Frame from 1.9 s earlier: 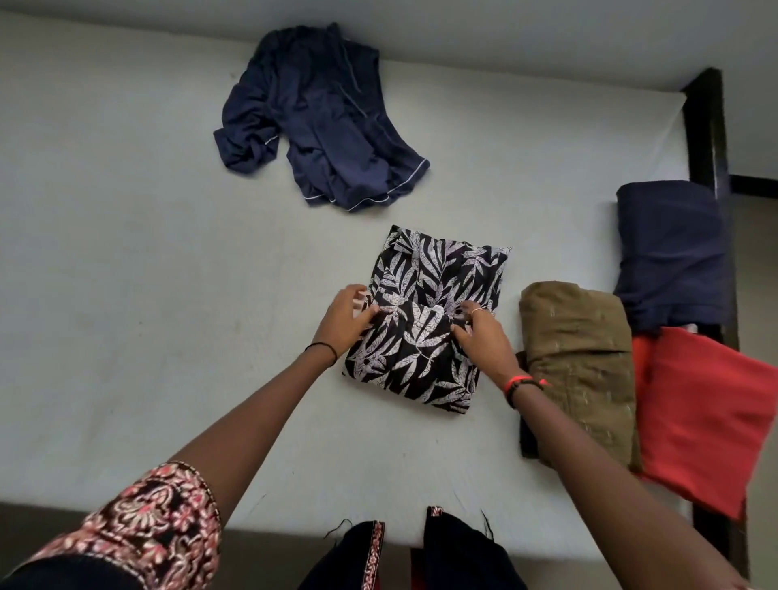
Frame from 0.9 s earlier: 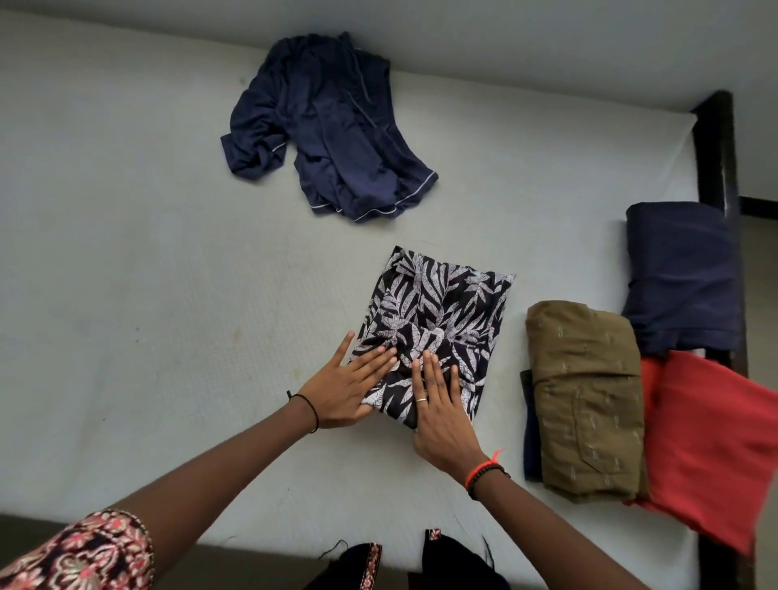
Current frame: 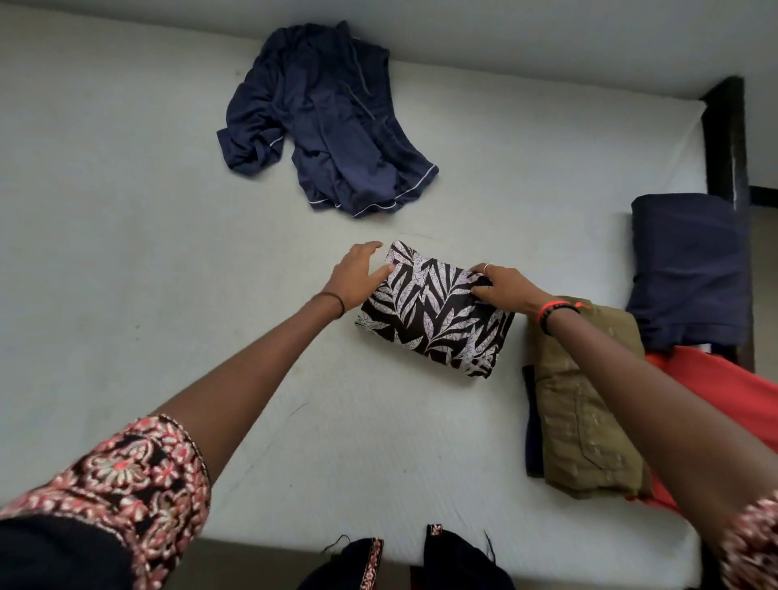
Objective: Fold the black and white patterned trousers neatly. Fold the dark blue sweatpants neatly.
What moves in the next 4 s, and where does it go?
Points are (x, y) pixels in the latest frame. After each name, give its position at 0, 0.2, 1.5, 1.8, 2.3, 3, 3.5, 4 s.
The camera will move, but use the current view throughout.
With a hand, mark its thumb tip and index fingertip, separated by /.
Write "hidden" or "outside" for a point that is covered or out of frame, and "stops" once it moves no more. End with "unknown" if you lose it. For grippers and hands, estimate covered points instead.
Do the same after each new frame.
black and white patterned trousers: (435, 311) (438, 308) (583, 218) (632, 200) (609, 228) (618, 217) stops
dark blue sweatpants with white piping: (328, 119) (328, 119) (328, 119) (328, 119) (328, 119) (328, 113) (342, 134) (339, 146)
left hand: (391, 267)/(380, 250) (360, 301)/(359, 321) (538, 209)/(542, 220) (597, 196)/(569, 199) (559, 259)/(538, 250) (417, 175)/(426, 141) (426, 250)/(417, 242) (388, 246)/(442, 164)
right hand: (476, 289)/(470, 274) (461, 272)/(467, 258) (567, 259)/(549, 250) (610, 236)/(602, 224) (599, 257)/(612, 256) (488, 212)/(486, 183) (439, 243)/(423, 202) (402, 250)/(401, 238)

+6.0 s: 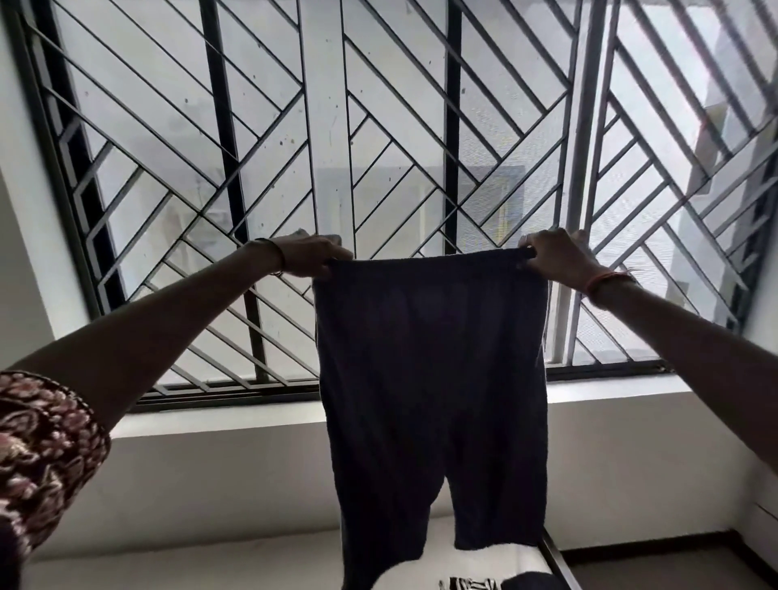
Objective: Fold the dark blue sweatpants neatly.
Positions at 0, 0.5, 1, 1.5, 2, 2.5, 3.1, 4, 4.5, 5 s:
dark blue sweatpants with white piping: (434, 395) (428, 405) (454, 410) (452, 423) (449, 425) (437, 461) (442, 453) (447, 491) (444, 496) (412, 511)
left hand: (330, 272)/(342, 264) (355, 277)/(328, 292) (339, 311)/(332, 295) (338, 311)/(336, 313) (333, 305)/(341, 313) (347, 316)/(354, 327) (428, 346)/(430, 354) (430, 333)/(433, 338) (409, 409)/(412, 395) (408, 430)/(408, 421)
right hand: (516, 263)/(520, 250) (525, 277)/(527, 269) (524, 304)/(519, 292) (549, 321)/(527, 309) (573, 318)/(544, 318) (519, 320)/(509, 335) (454, 328)/(433, 343) (457, 378)/(444, 367) (456, 398)/(450, 390) (447, 455)/(437, 420)

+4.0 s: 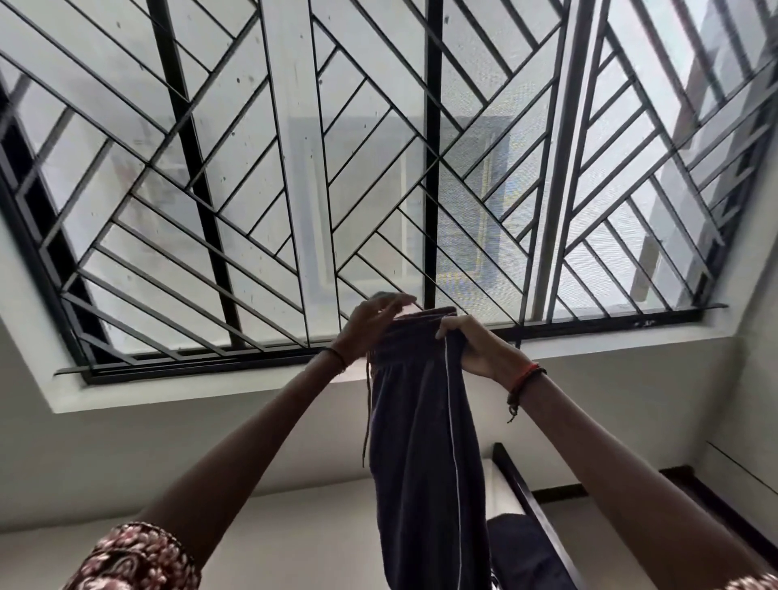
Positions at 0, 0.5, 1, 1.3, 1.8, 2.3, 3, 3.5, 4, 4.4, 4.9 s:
dark blue sweatpants with white piping: (425, 456) (423, 462) (391, 476) (385, 482) (376, 496) (359, 463) (349, 585) outside outside outside outside
left hand: (408, 294)/(412, 299) (386, 375)/(390, 359) (386, 396)/(386, 386) (356, 424)/(373, 402) (341, 416)/(348, 413) (330, 374)/(327, 375) outside outside outside outside outside
right hand: (436, 341)/(423, 330) (435, 361)/(430, 354) (426, 419)/(416, 384) (421, 414)/(416, 399) (416, 418)/(414, 410) (387, 381)/(383, 384) outside outside outside outside outside

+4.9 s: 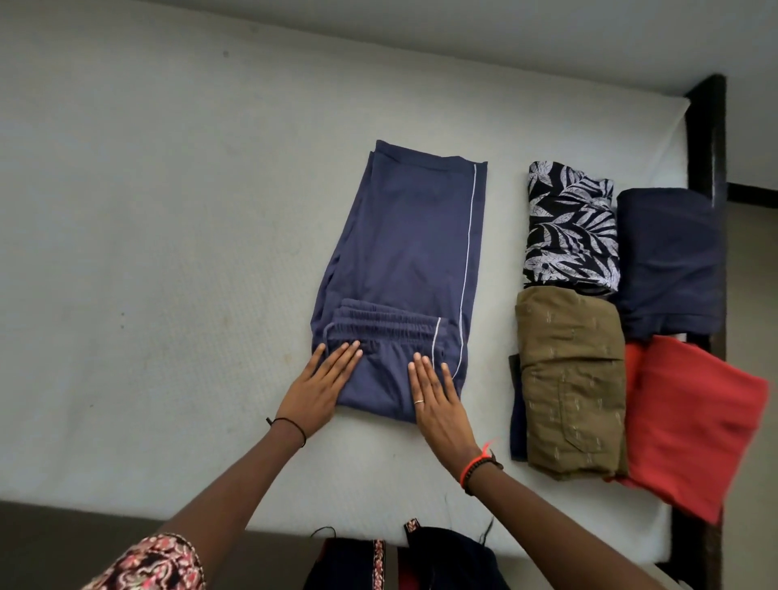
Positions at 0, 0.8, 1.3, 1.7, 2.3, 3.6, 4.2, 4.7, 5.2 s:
dark blue sweatpants with white piping: (405, 283) (396, 337) (396, 314) (403, 308) (405, 311) (401, 269) (399, 268) (508, 243) (578, 213)
left hand: (332, 386)/(351, 348) (324, 385)/(310, 390) (334, 303)/(322, 293) (353, 391)/(359, 328) (330, 371)/(352, 318) (327, 302)/(335, 318) (398, 257)/(398, 255) (488, 212)/(491, 217) (586, 184)/(569, 191)
right hand: (431, 406)/(420, 366) (436, 439)/(428, 430) (434, 312)/(442, 307) (407, 401)/(408, 342) (448, 379)/(431, 346) (445, 221)/(445, 206) (417, 250)/(428, 238) (576, 240)/(530, 254) (614, 214)/(602, 215)

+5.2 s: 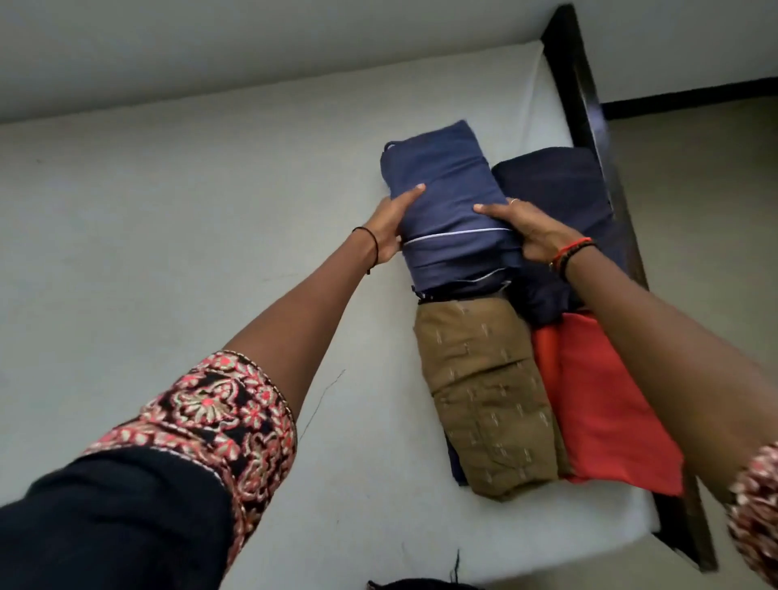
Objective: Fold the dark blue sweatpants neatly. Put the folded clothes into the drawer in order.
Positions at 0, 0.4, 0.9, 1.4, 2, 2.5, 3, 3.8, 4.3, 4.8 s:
stack of folded red clothes: (608, 408) (608, 408) (608, 408) (608, 408) (608, 408) (608, 408) (631, 410) (591, 396) (615, 412) (765, 441)
left hand: (430, 187)/(426, 193) (450, 244)/(419, 235) (435, 260)/(393, 249) (457, 426)/(432, 405) outside outside (657, 468)/(647, 472) (629, 347)/(557, 347) (619, 349)/(616, 372) outside/(777, 396)
right hand: (472, 208)/(466, 209) (486, 217)/(500, 204) (493, 240)/(511, 223) (521, 383)/(538, 364) (709, 588)/(740, 523) outside (753, 460)/(748, 441) (648, 392)/(629, 377) (708, 414)/(657, 397) outside

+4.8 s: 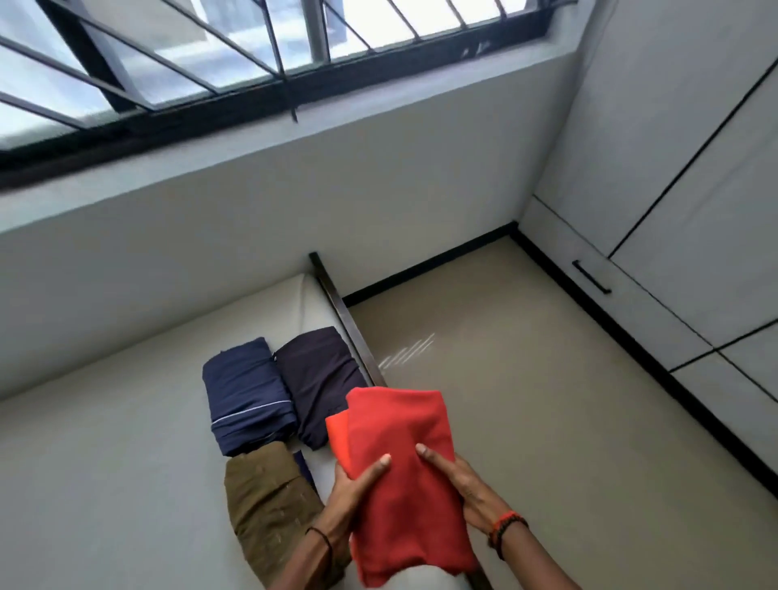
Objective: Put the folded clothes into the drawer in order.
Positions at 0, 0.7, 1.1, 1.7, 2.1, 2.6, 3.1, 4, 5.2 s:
stack of folded red clothes: (405, 480) (476, 452) (620, 490) outside outside outside outside outside outside
left hand: (395, 462)/(370, 450) (493, 460)/(468, 419) (720, 520)/(640, 464) outside outside outside outside outside outside
right hand: (411, 459)/(408, 457) (515, 455)/(497, 446) (759, 537)/(687, 502) outside outside outside outside outside outside

